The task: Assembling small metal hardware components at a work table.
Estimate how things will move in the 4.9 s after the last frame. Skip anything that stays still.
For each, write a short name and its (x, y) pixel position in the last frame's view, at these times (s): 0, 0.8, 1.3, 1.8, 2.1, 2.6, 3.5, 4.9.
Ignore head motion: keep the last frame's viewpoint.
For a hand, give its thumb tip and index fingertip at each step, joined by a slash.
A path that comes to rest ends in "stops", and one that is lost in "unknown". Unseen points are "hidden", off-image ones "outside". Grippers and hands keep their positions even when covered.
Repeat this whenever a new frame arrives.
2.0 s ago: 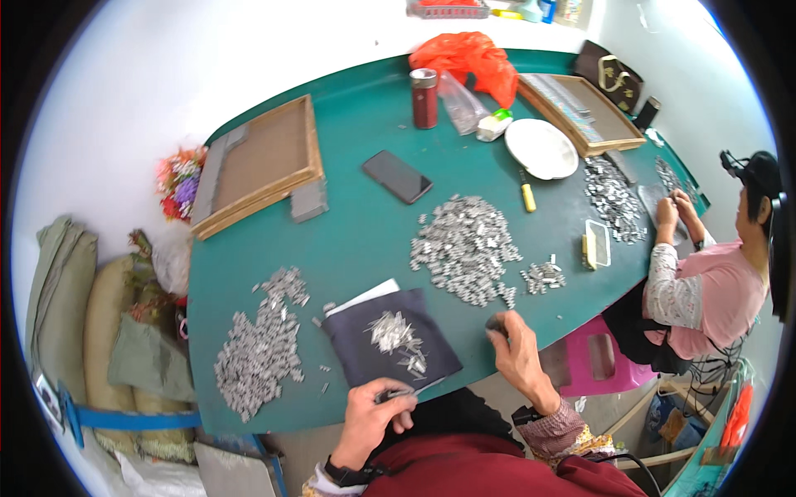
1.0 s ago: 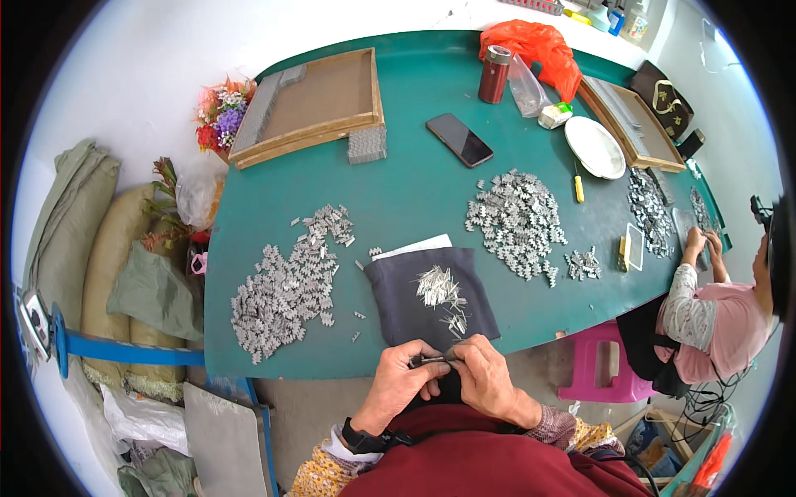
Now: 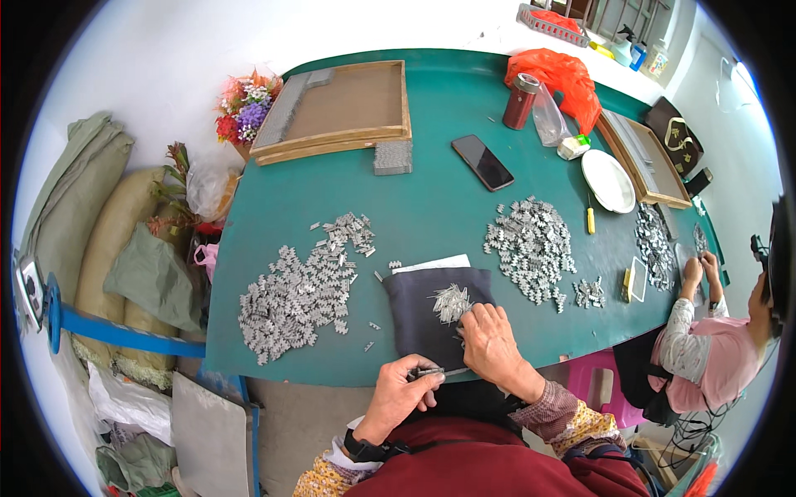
metal link watch band: (430, 372) (426, 374) (433, 370) (433, 373) (434, 373) (433, 375) (425, 374) (392, 182)
left hand: (439, 374)/(440, 375) (436, 378)/(436, 377) (440, 376)/(439, 375) (443, 379)/(441, 377) (443, 381)/(440, 376) (442, 382)/(440, 377) (439, 380)/(438, 377) (378, 189)/(370, 186)
right hand: (466, 331)/(469, 327) (465, 335)/(458, 324) (457, 368)/(441, 352) (454, 368)/(442, 357) (454, 369)/(443, 359) (456, 374)/(444, 361) (454, 388)/(438, 377) (416, 182)/(413, 175)

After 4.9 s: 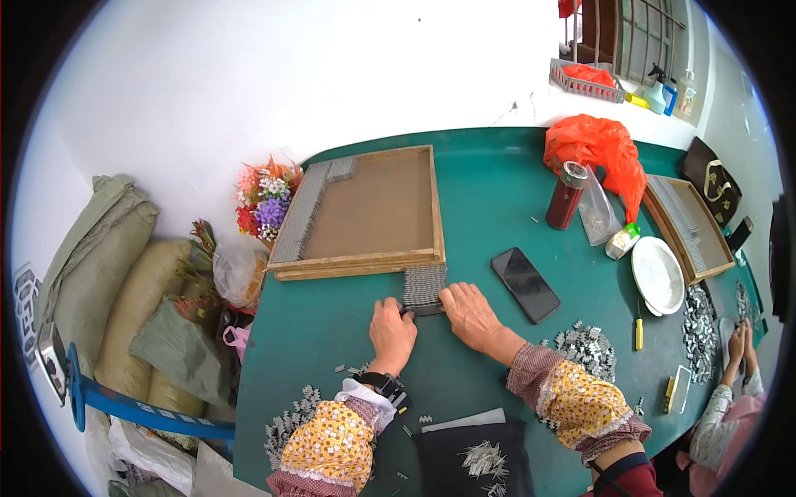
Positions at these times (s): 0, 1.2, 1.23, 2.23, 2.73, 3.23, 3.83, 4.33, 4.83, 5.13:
red thermos bottle: (565, 203) (561, 200) (559, 200) (634, 440) (600, 478) outside outside outside outside outside
thermos lid: (573, 174) (570, 173) (567, 173) (681, 427) (643, 468) outside outside outside outside outside
thin-framed eyeglasses: hidden hidden hidden (335, 409) (307, 338) (303, 343) stops
left hand: (409, 315)/(400, 313) (301, 410)/(304, 397) (298, 425)/(304, 411) (295, 388)/(295, 389) (316, 358)/(313, 358) outside/(435, 474) outside/(429, 490) outside outside/(443, 494) outside/(430, 492)
right hand: (451, 309)/(447, 303) (545, 198)/(575, 188) (544, 196)/(574, 187) (630, 448)/(659, 403) (589, 478)/(615, 444) outside/(507, 464) outside/(478, 489) outside outside outside/(461, 492)

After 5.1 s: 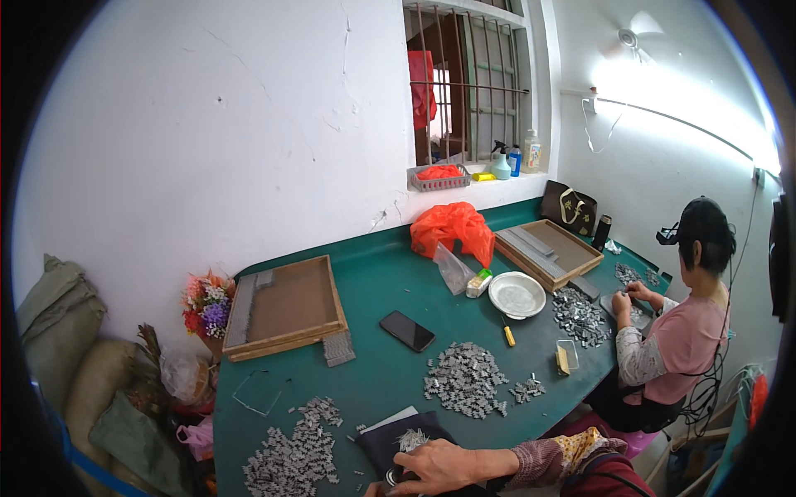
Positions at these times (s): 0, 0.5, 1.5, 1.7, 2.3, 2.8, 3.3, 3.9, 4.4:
red thermos bottle: (392, 487) (396, 490) outside outside (381, 496) (347, 496) outside outside outside
thermos lid: (402, 476) (409, 481) outside outside (464, 460) (515, 445) (495, 442) hidden hidden
left hand: outside/(389, 486) outside/(386, 488) outside outside/(421, 495) outside/(391, 481) (367, 494)/(320, 460) outside/(309, 496) outside outside
right hand: (394, 493)/(405, 463) outside/(400, 473) outside/(418, 489) outside/(417, 486) (485, 475)/(457, 465) (511, 465)/(509, 427) (493, 465)/(493, 426) (482, 459)/(481, 420) (474, 451)/(477, 410)

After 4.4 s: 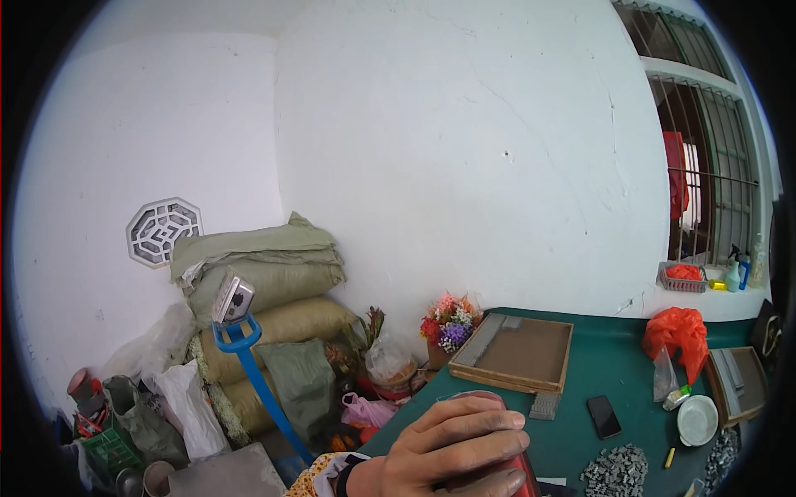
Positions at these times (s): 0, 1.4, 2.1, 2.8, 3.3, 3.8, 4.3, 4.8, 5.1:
red thermos bottle: (490, 456) (534, 458) (535, 462) (526, 456) (523, 465) (520, 473) outside outside outside
left hand: (502, 476)/(517, 477) (544, 481)/(577, 487) stops

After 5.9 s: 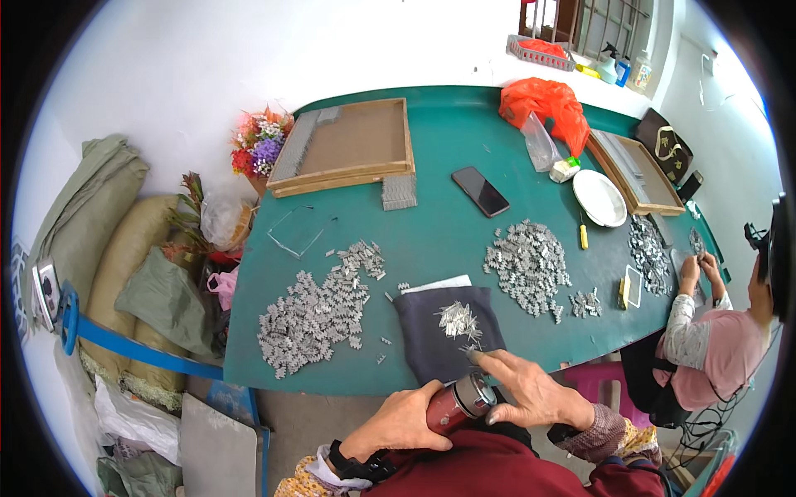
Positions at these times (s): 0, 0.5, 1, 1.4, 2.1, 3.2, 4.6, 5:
red thermos bottle: (445, 410) (444, 413) (440, 411) (441, 413) (448, 407) (466, 143) stops
thermos lid: (475, 395) (471, 402) (463, 403) (468, 401) (470, 390) (468, 113) stops
left hand: (450, 444)/(442, 395) (445, 447)/(443, 396) (446, 446)/(450, 396) (447, 451)/(457, 388) (465, 439)/(463, 386) (375, 380)/(346, 358) (318, 247)/(316, 239) (297, 224)/(297, 223)
right hand: (480, 421)/(476, 357) (465, 434)/(461, 366) (466, 440)/(445, 369) (463, 431)/(449, 370) (457, 403)/(455, 377) (457, 123)/(472, 105) (569, 352)/(568, 345) (531, 349)/(531, 340)

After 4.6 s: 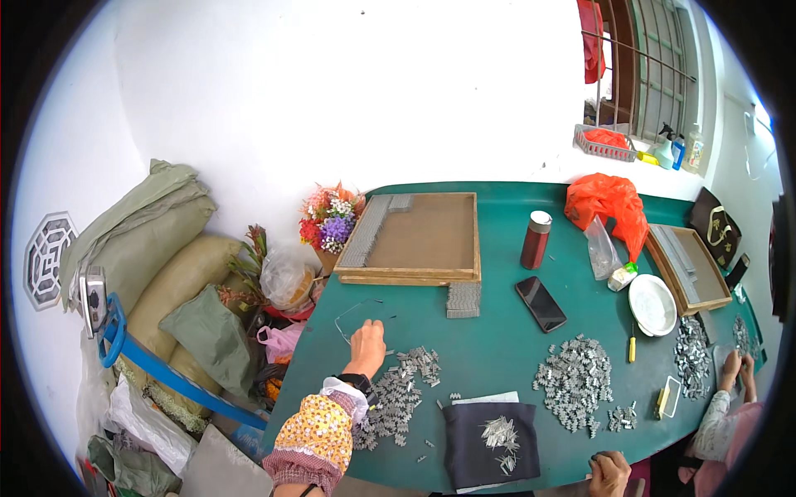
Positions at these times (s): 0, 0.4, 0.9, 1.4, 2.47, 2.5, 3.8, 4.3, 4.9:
thin-framed eyeglasses: (363, 326) (373, 321) (415, 483) (364, 426) (354, 333) stops
left hand: (378, 337)/(377, 330) (362, 323)/(362, 321) (394, 480)/(398, 473) (359, 418)/(358, 414) (399, 389)/(397, 385) (402, 397)/(400, 394) (377, 475)/(374, 468) outside/(368, 494) (378, 495)/(379, 491)
right hand: (597, 462)/(598, 457) (562, 462)/(563, 454) (469, 477)/(478, 448) (503, 487)/(502, 476) (515, 490)/(515, 487) (515, 490)/(515, 486) (420, 456)/(423, 453) (416, 439)/(419, 430) (424, 448)/(421, 446)

